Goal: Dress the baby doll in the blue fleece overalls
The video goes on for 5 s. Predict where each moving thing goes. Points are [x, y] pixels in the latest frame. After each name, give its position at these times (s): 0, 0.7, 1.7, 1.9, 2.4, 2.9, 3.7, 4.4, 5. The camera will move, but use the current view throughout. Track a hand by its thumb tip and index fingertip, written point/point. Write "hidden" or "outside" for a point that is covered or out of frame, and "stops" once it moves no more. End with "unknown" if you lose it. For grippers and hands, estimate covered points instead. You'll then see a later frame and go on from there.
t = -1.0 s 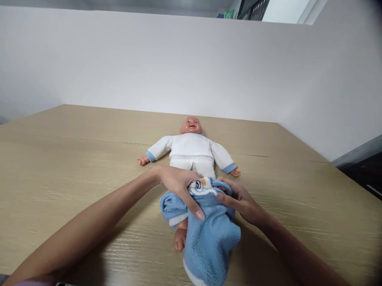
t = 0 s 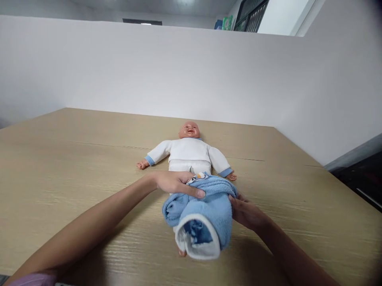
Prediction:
blue fleece overalls: [201, 209] [203, 206] [205, 209] [207, 220] [208, 237] [206, 231] [200, 212] [188, 201] [189, 199]
left hand: [207, 199]/[199, 203] [178, 222]/[196, 215] [208, 215]/[214, 204] [205, 215]/[211, 205] [202, 236]/[205, 207] [192, 237]/[203, 206] [193, 214]/[194, 204] [178, 195]/[177, 185] [167, 181]/[167, 183]
right hand: [226, 200]/[209, 193] [223, 204]/[213, 212] [212, 205]/[211, 196] [210, 226]/[211, 218] [220, 249]/[222, 232] [221, 240]/[214, 226] [213, 219]/[211, 209] [211, 176]/[209, 180] [205, 181]/[203, 182]

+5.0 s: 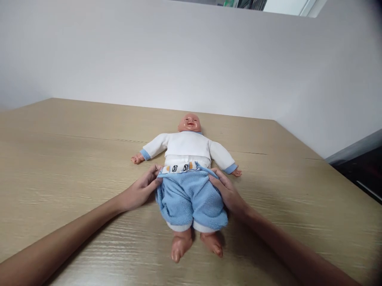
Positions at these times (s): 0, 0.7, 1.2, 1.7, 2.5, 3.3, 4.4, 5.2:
blue fleece overalls: [191, 195] [191, 186] [189, 182] [189, 182] [189, 185] stops
left hand: [167, 177]/[167, 178] [173, 162]/[168, 153] [178, 154]/[177, 139] [180, 150]/[175, 141] [170, 151]/[168, 157] [164, 158]/[166, 157] [167, 152]/[168, 153] [164, 161]/[165, 159]
right hand: [208, 175]/[205, 177] [207, 159]/[209, 161] [202, 156]/[203, 158] [200, 154]/[198, 156] [209, 155]/[202, 154] [208, 168]/[205, 158] [212, 157]/[206, 155] [211, 180]/[206, 170]

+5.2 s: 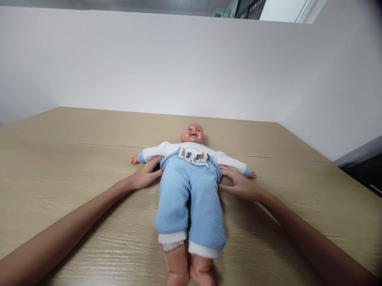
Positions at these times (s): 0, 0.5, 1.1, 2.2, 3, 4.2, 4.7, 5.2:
blue fleece overalls: [192, 193] [192, 190] [195, 194] [192, 184] [193, 184] [192, 187] stops
left hand: [168, 168]/[169, 165] [175, 166]/[174, 165] [164, 160]/[163, 161] [163, 152]/[163, 152] [165, 163]/[168, 158] unknown
right hand: [215, 186]/[210, 176] [217, 172]/[211, 168] [223, 170]/[215, 163] [162, 149]/[157, 150] [172, 141]/[169, 136] [180, 146]/[186, 143] [183, 145]/[188, 142] [183, 143]/[189, 140]

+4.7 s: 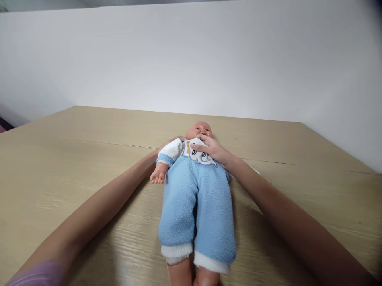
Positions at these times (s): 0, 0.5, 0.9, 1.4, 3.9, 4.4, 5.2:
right hand: [189, 146]/[195, 143] [189, 144]/[197, 141] [197, 149]/[206, 152] [244, 184]/[247, 167] [221, 149]/[220, 156] [221, 146]/[221, 152] [238, 168]/[232, 159]

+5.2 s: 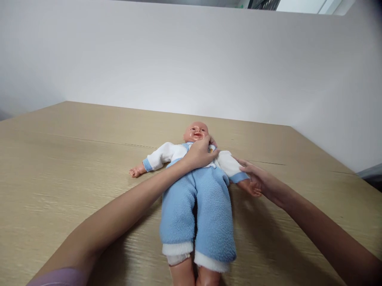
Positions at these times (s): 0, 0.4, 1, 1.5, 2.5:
left hand: [217, 151]/[215, 147] [216, 151]/[215, 147] [227, 153]/[224, 148] [229, 174]/[224, 172] [236, 179]/[242, 156]
right hand: [237, 168]/[230, 159] [248, 173]/[247, 168] [253, 173]/[253, 165] [226, 178]/[226, 180] [249, 180]/[251, 169]

